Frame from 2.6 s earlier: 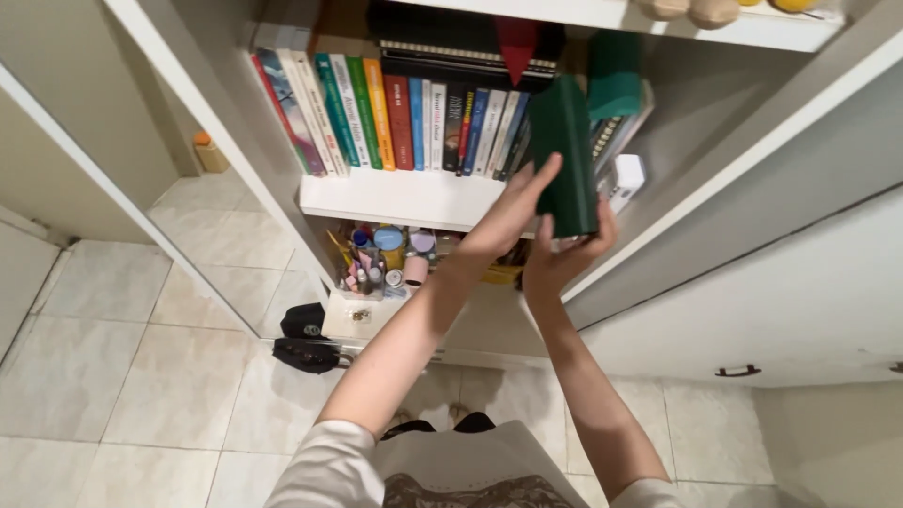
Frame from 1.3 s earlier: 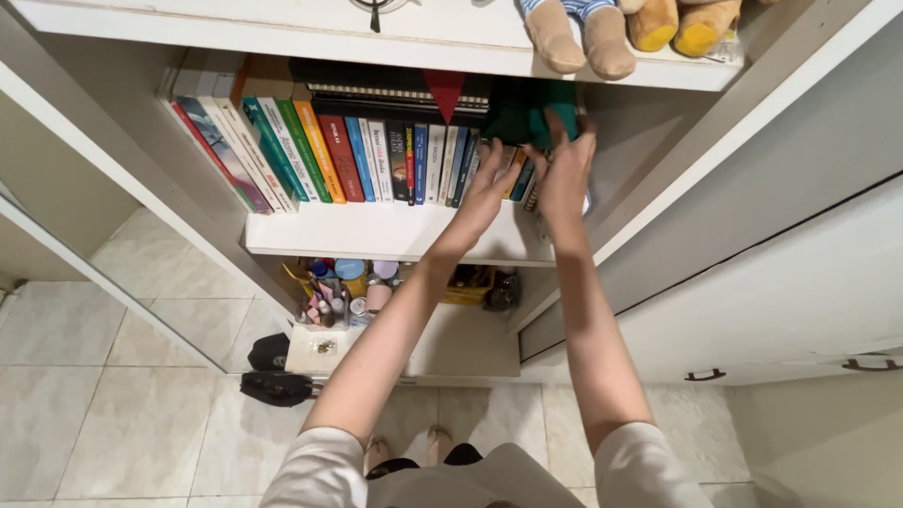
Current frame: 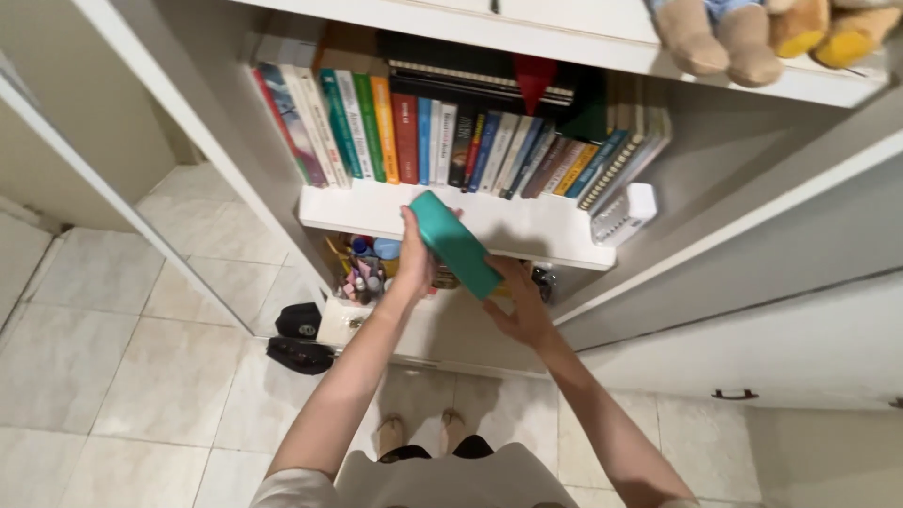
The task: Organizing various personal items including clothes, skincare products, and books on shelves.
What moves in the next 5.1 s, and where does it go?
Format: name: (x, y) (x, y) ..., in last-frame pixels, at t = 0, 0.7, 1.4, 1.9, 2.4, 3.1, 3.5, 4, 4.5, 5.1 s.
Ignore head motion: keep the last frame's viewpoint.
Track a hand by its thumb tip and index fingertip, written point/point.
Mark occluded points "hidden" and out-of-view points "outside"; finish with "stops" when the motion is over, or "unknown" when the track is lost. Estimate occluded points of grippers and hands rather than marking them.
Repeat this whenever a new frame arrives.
teal glasses case: (456, 244) (420, 234) (422, 219) stops
round-framed eyeglasses: outside outside outside outside outside (544, 228) (520, 231) stops
red cleaning cloth: (532, 79) (532, 79) (532, 79) (532, 79) (532, 79) (532, 79) (532, 79) (533, 85) (560, 254) (532, 284)
left hand: (402, 208)/(436, 199) (371, 218)/(382, 200) (399, 228)/(369, 197) (422, 155)/(415, 134) (426, 164)/(421, 140) (505, 217)/(528, 213) (496, 246)/(476, 236) (491, 220)/(479, 200) (559, 238)/(550, 197) (509, 236)/(534, 246)
right hand: (485, 302)/(491, 259) (479, 243)/(463, 217) (457, 199)/(467, 176) (494, 61)/(515, 24) (507, 30)/outside (554, 243)/(556, 210) (532, 239)/(530, 217) (522, 104)/(535, 74) (588, 191)/(573, 204) (544, 262)/(548, 247)

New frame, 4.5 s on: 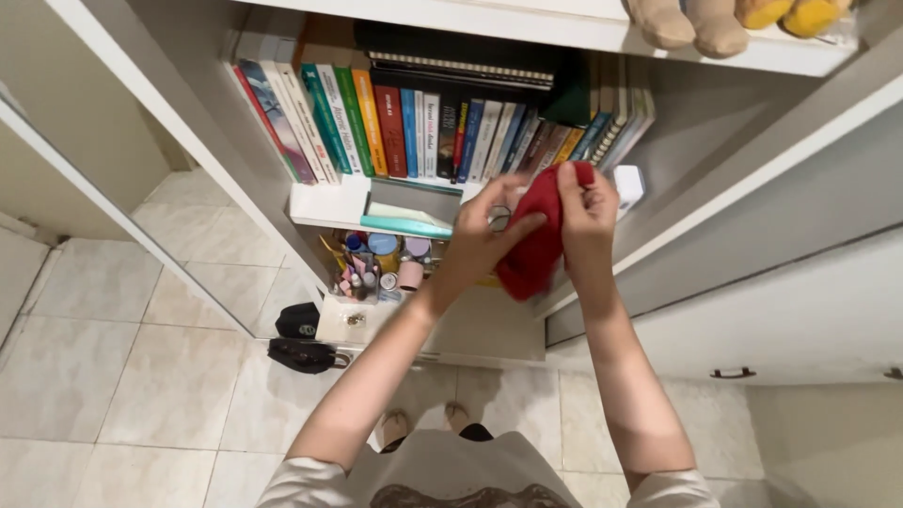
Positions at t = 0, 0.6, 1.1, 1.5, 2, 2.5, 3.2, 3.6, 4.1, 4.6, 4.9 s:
red cleaning cloth: (539, 233) (516, 267) (536, 294) (531, 257) (519, 222) (501, 225) (468, 232) (465, 240) (442, 245) (417, 195) (397, 206)
left hand: (541, 219)/(530, 179) (495, 221)/(521, 231) (528, 286)/(531, 247) (511, 254)/(511, 239) (482, 213)/(492, 199) (508, 224)/(485, 214) (456, 217)/(460, 207) (460, 228)/(466, 220) (434, 221)/(433, 200) (396, 223)/(368, 186) (393, 238)/(358, 194)
right hand: (568, 170)/(553, 184) (532, 245)/(534, 231) (535, 274)/(527, 263) (541, 246)/(536, 238) (528, 205)/(521, 199) (513, 220)/(516, 215) (492, 211)/(507, 205) (495, 218)/(478, 211) (469, 229)/(452, 223) (429, 210)/(434, 191) (419, 222)/(418, 192)

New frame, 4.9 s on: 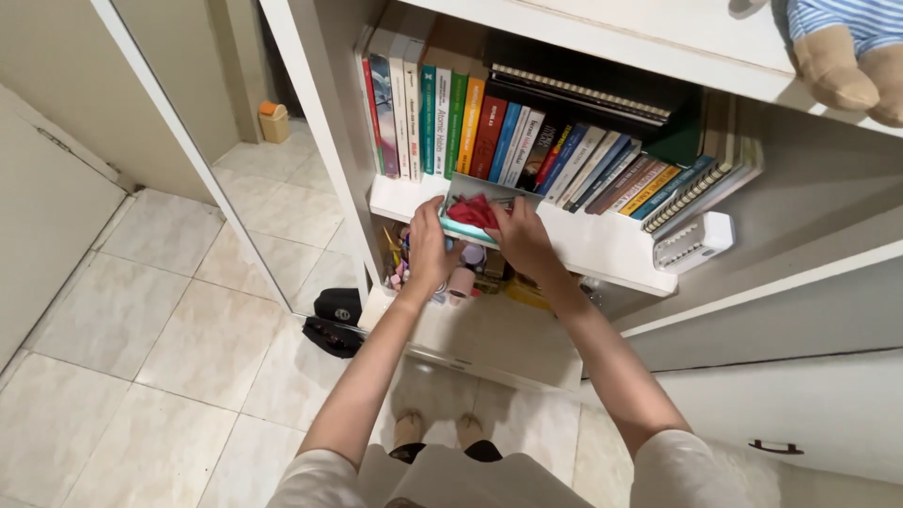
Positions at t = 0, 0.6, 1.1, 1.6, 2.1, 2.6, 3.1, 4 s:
teal glasses case: (477, 216) (484, 217) (486, 222) (493, 217) (493, 218) (495, 220) (494, 221) (487, 225)
red cleaning cloth: (473, 213) (488, 217) (487, 221) (495, 219) (497, 229) (498, 227) (483, 224) hidden
left hand: (463, 244)/(440, 196) (461, 239)/(464, 199) (473, 233)/(472, 211) (484, 224)/(476, 215) (482, 226)/(473, 219) (481, 218)/(484, 193) (485, 224)/(486, 197) (462, 237)/(480, 200)
right hand: (488, 233)/(493, 203) (497, 230)/(499, 212) (512, 226)/(508, 217) (502, 245)/(514, 223) (501, 244)/(518, 206) (512, 231)/(506, 202) (503, 228)/(499, 200) (504, 248)/(498, 218)

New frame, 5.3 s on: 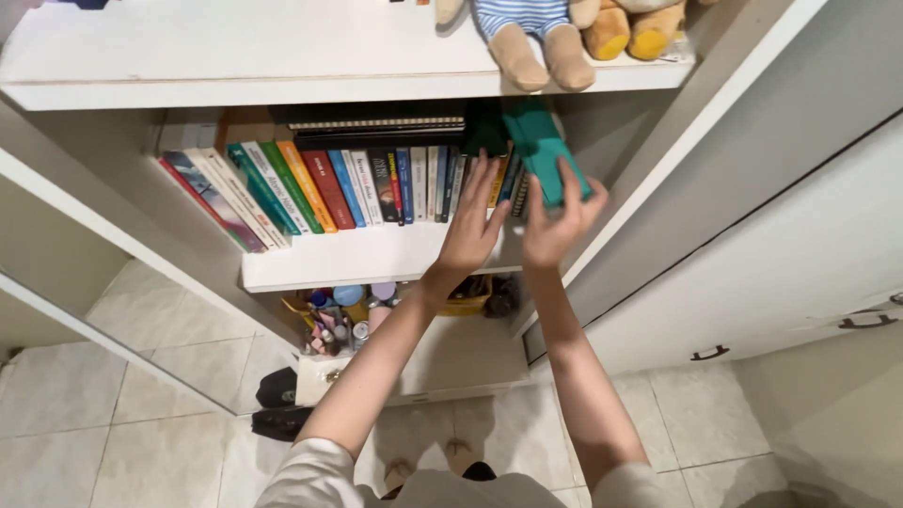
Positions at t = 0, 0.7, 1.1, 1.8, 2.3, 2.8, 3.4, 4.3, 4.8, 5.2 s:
teal glasses case: (545, 152) (525, 129) (511, 134) stops
white LED lamp: hidden hidden (538, 202) (441, 194) hidden hidden hidden hidden hidden hidden
left hand: (506, 201)/(495, 158) (502, 201)/(495, 163) (500, 248)/(495, 206) (466, 236)/(401, 185) unknown
right hand: (535, 179)/(561, 161) (528, 172)/(549, 138) (528, 216)/(556, 197) (432, 247)/(458, 162) outside unknown

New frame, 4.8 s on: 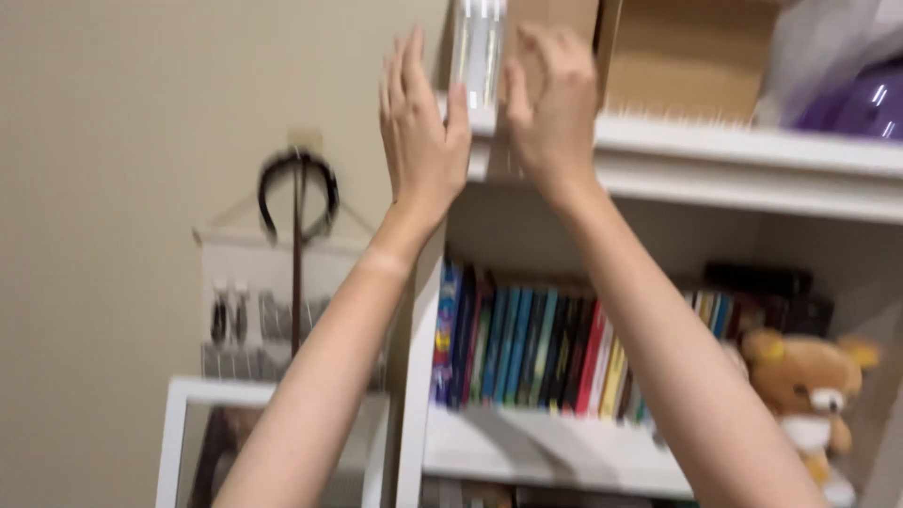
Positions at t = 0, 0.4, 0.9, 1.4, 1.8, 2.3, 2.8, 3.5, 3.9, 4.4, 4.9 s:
left hand: (459, 94)/(418, 38) outside/(511, 494) (521, 498)/(488, 481) (502, 490)/(487, 473) (489, 480)/(475, 474) outside outside unknown
right hand: (509, 75)/(522, 52) outside outside/(671, 496) (696, 490)/(689, 481) (682, 490)/(677, 475) outside outside unknown

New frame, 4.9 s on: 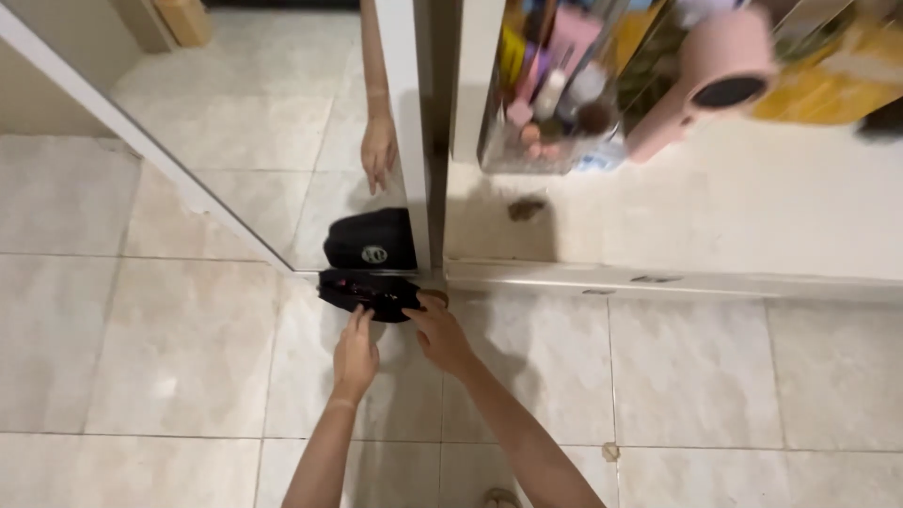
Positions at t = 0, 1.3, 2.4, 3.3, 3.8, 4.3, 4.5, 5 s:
black zippered pouch: (372, 296) (666, 355) outside (781, 222) outside (901, 175) (901, 175) (881, 177)
small dark round compact: hidden hidden hidden hidden outside (809, 282) (812, 241) (782, 209)
left hand: (368, 348)/(370, 310) outside (896, 250)/(884, 246) (794, 245)/(793, 243) outside (784, 237)/(779, 249) (834, 248)/(824, 213) (797, 207)/(778, 143)
right hand: (420, 329)/(406, 307) (896, 434)/(889, 311) outside (799, 223)/(786, 210) outside outside outside/(867, 197) (871, 191)/(863, 198)

